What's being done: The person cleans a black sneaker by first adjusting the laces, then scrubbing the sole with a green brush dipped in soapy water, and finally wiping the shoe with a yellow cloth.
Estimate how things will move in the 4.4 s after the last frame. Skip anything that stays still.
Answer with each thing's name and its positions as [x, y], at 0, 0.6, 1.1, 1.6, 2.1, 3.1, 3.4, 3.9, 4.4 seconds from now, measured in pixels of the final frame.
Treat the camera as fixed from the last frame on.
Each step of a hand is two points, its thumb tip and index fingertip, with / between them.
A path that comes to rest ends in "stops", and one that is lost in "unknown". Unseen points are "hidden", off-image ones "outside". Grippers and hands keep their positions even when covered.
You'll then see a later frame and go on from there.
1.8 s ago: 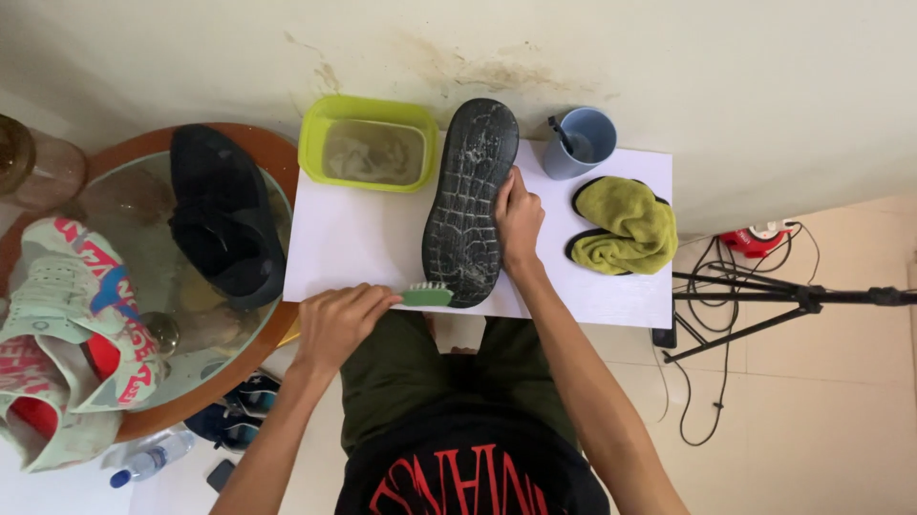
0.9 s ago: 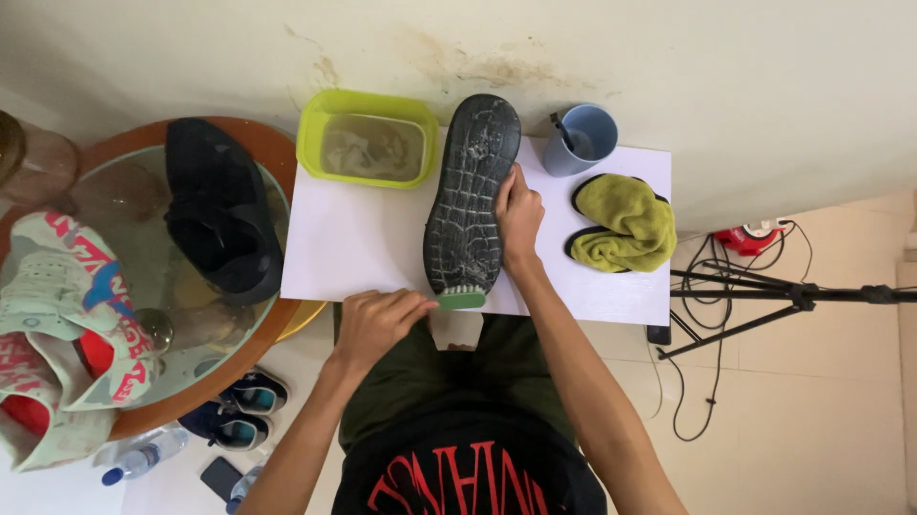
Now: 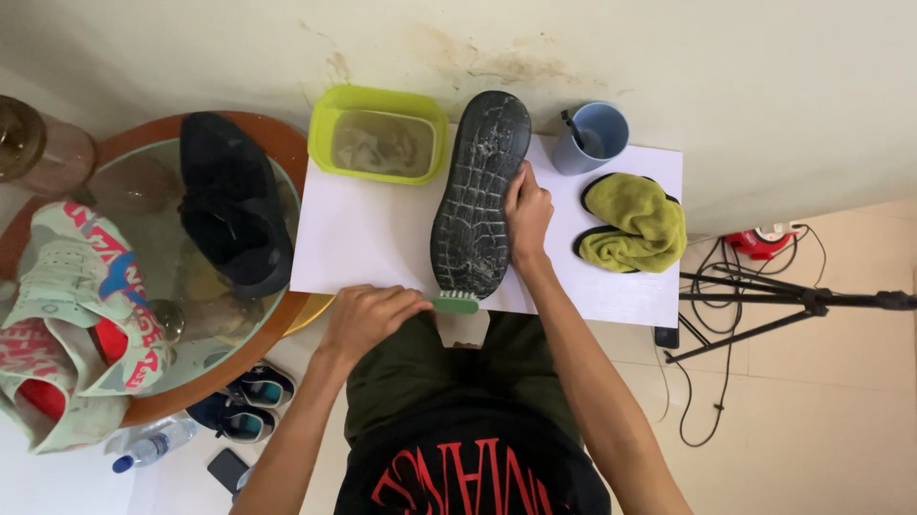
green scrub brush: [446, 305] [370, 144] [359, 144] stops
yellow cloth with black trim: [632, 223] [632, 223] [632, 223] [632, 223] [625, 216] [517, 242] [484, 230] [501, 247] [541, 272]
black sneaker: [479, 196] [478, 200] [486, 200] [499, 204] [528, 197] stops
left hand: [425, 302]/[413, 309] [353, 173]/[339, 141] [358, 174]/[313, 137] [338, 166]/[298, 146] [445, 202]/[451, 184] [481, 194]/[488, 184] [378, 167]/[398, 168] [541, 238]/[531, 160] [443, 253]/[456, 243]
right hand: [519, 172]/[511, 171] [529, 166]/[515, 181] [526, 165]/[513, 180] [533, 163]/[517, 168] [657, 188]/[671, 171] [562, 234]/[565, 189] [609, 221]/[610, 186] [533, 207]/[520, 177] [707, 178]/[677, 180]

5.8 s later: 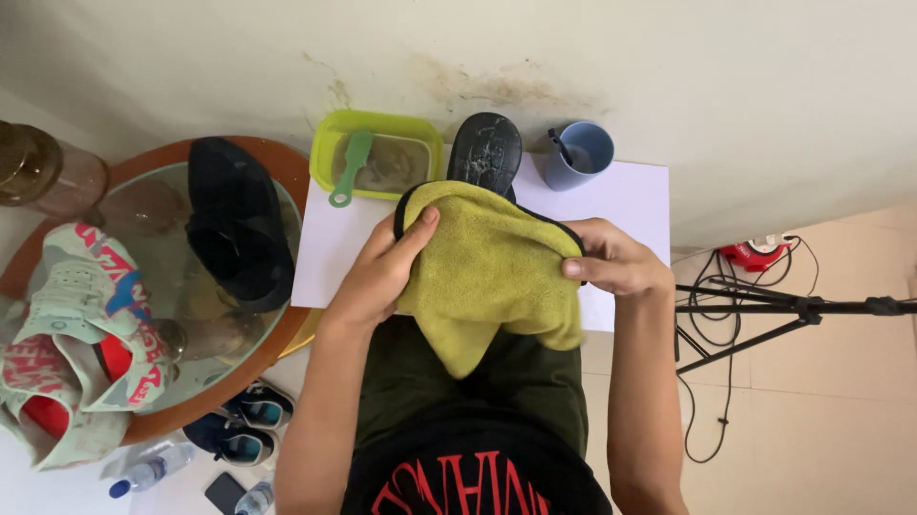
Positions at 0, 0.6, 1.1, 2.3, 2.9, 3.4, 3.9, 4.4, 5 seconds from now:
yellow cloth with black trim: [487, 272] [484, 251] [479, 281] [474, 220] [476, 224] [475, 227] [475, 230] [472, 233] [478, 226]
left hand: [426, 207]/[453, 204] [427, 189]/[446, 190] [433, 219]/[453, 210] [460, 107]/[461, 98] [447, 110]/[445, 87] [476, 112]/[484, 103] [486, 103]/[482, 105] stops
right hand: [555, 271]/[548, 270] [532, 219]/[529, 236] [531, 229]/[530, 240] [516, 145]/[523, 102] [528, 150]/[518, 118] [526, 142]/[513, 120] [533, 129]/[522, 127] [519, 150]/[532, 109] [441, 268]/[449, 216]

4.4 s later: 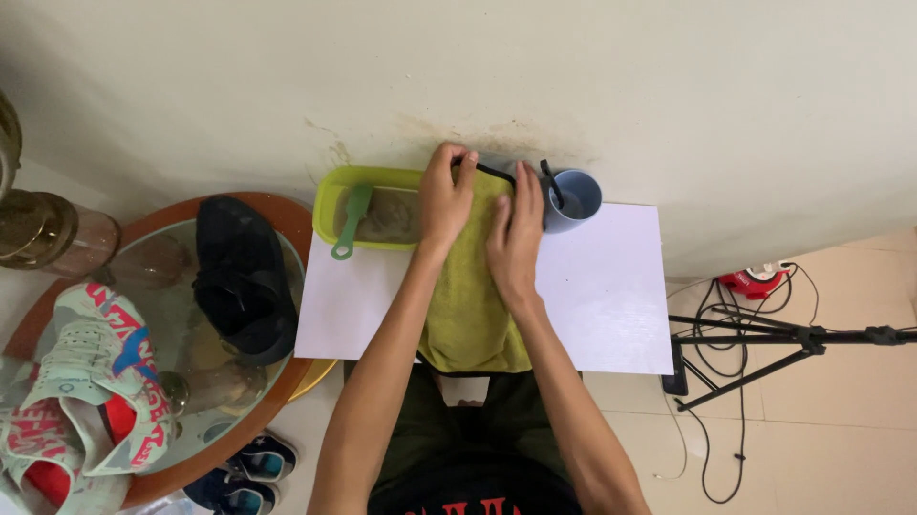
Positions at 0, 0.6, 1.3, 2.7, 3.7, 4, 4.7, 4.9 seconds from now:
yellow cloth with black trim: [467, 279] [473, 272] [463, 276] [473, 259] [463, 251] [462, 256] [471, 263] [477, 265]
black sneaker: hidden hidden [475, 182] hidden [471, 143] [471, 144] [489, 154] [496, 158]
left hand: [471, 152]/[470, 160] [471, 155]/[473, 155] [514, 269]/[506, 218] [517, 207]/[496, 159] [485, 286]/[489, 249] [484, 287]/[488, 254] [486, 343]/[443, 269] [489, 353]/[449, 270]
right hand: [508, 199]/[518, 162] [438, 314]/[444, 263] [513, 282]/[502, 256] [472, 292]/[494, 253] [499, 278]/[488, 255] [499, 277]/[487, 256] [509, 275]/[501, 293] [511, 278]/[503, 297]

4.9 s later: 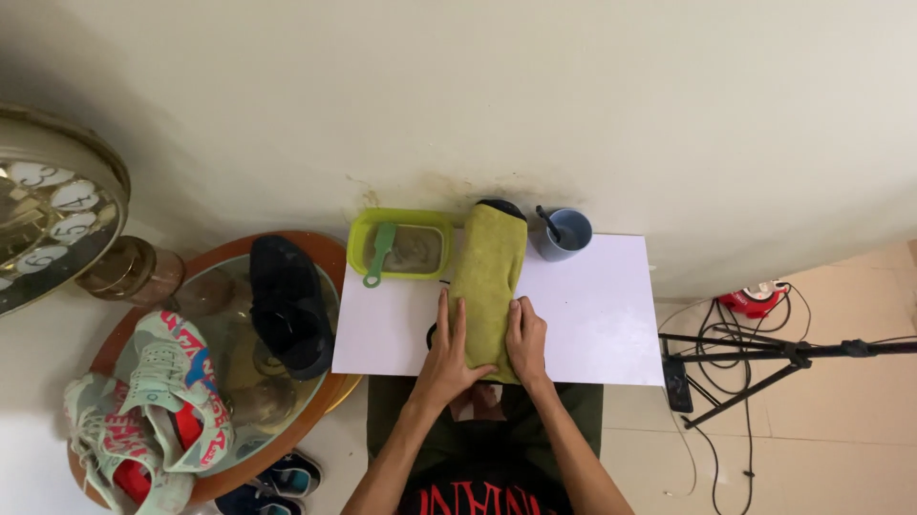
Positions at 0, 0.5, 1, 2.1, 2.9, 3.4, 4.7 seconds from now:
yellow cloth with black trim: [487, 292] [489, 293] [487, 292] [490, 289] [498, 289] [490, 307] [560, 325]
black sneaker: [500, 207] [501, 207] [499, 207] [502, 206] [508, 212] [505, 248] [492, 284]
left hand: [499, 367]/[464, 297] [498, 362]/[466, 298] [498, 365]/[468, 300] [491, 365]/[482, 311] [499, 349]/[496, 313] [473, 353]/[477, 318] [480, 324]/[464, 294]
right hand: [516, 303]/[510, 319] [506, 304]/[505, 316] [513, 299]/[509, 316] [526, 291]/[514, 315] [511, 303]/[518, 333] [489, 359]/[504, 364] [588, 309]/[564, 312]

